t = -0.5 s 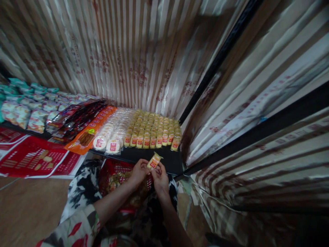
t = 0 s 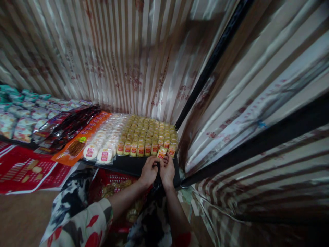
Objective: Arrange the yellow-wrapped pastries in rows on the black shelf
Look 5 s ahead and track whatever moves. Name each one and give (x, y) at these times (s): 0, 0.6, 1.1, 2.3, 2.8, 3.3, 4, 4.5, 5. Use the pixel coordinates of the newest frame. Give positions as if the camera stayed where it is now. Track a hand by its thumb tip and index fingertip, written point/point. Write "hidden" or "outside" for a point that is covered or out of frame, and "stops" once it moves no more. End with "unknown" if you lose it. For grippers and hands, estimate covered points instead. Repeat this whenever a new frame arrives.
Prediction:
yellow-wrapped pastry with red label: hidden hidden hidden hidden hidden hidden (125, 188) (137, 181) (160, 167)
left hand: (155, 169)/(160, 161) (157, 166)/(161, 157) (158, 163)/(162, 155) unknown
right hand: (163, 159)/(166, 153) (163, 156)/(164, 153) (163, 157)/(162, 154) (130, 189)/(127, 188) unknown

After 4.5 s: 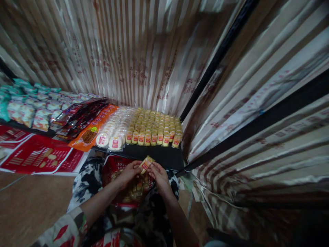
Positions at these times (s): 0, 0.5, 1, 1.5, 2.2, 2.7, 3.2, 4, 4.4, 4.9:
yellow-wrapped pastry with red label: (147, 164) (167, 154) (173, 146) (173, 141) stops
left hand: (144, 170)/(145, 164) (163, 160)/(163, 155) (167, 152)/(170, 147) (168, 149)/(170, 142) (170, 152)/(174, 145) (172, 151)/(173, 144) (172, 152)/(176, 146) (173, 152)/(176, 148) stops
right hand: (150, 165)/(150, 163) (167, 158)/(170, 153) (174, 150)/(177, 144) (176, 145)/(177, 141) (176, 146)/(176, 142) (177, 147)/(177, 142) (176, 147)/(173, 145) (178, 148)/(181, 141) stops

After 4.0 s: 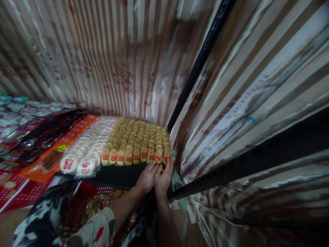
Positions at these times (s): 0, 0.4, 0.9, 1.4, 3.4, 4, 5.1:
right hand: (163, 167)/(167, 157) (161, 167)/(168, 157) (163, 168)/(167, 158) (162, 169)/(163, 158) (161, 157)/(162, 150) (165, 163)/(166, 154) (159, 176)/(163, 166)

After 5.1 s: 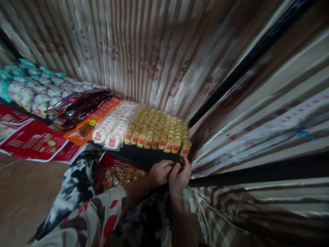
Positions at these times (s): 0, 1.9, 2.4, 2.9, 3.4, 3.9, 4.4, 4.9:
yellow-wrapped pastry with red label: hidden hidden (127, 174) (133, 172) (140, 173) (146, 174) (168, 162) (183, 154)

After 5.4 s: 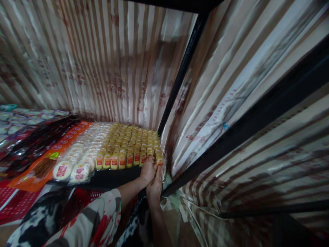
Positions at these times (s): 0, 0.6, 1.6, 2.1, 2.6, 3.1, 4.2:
yellow-wrapped pastry with red label: hidden hidden hidden hidden (106, 202) (109, 211) (149, 163)
left hand: (155, 165)/(156, 161) (153, 170)/(156, 172) unknown

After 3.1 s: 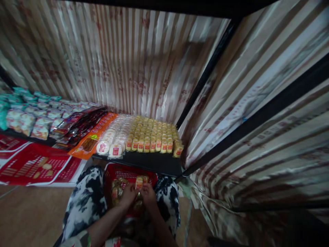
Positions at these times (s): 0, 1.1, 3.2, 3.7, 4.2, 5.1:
yellow-wrapped pastry with red label: (139, 183) (171, 150) stops
left hand: (137, 190)/(138, 188) (168, 152)/(168, 150) (137, 182)/(138, 184) unknown
right hand: (139, 187)/(141, 187) (173, 161)/(171, 153) (139, 171)/(137, 172) unknown

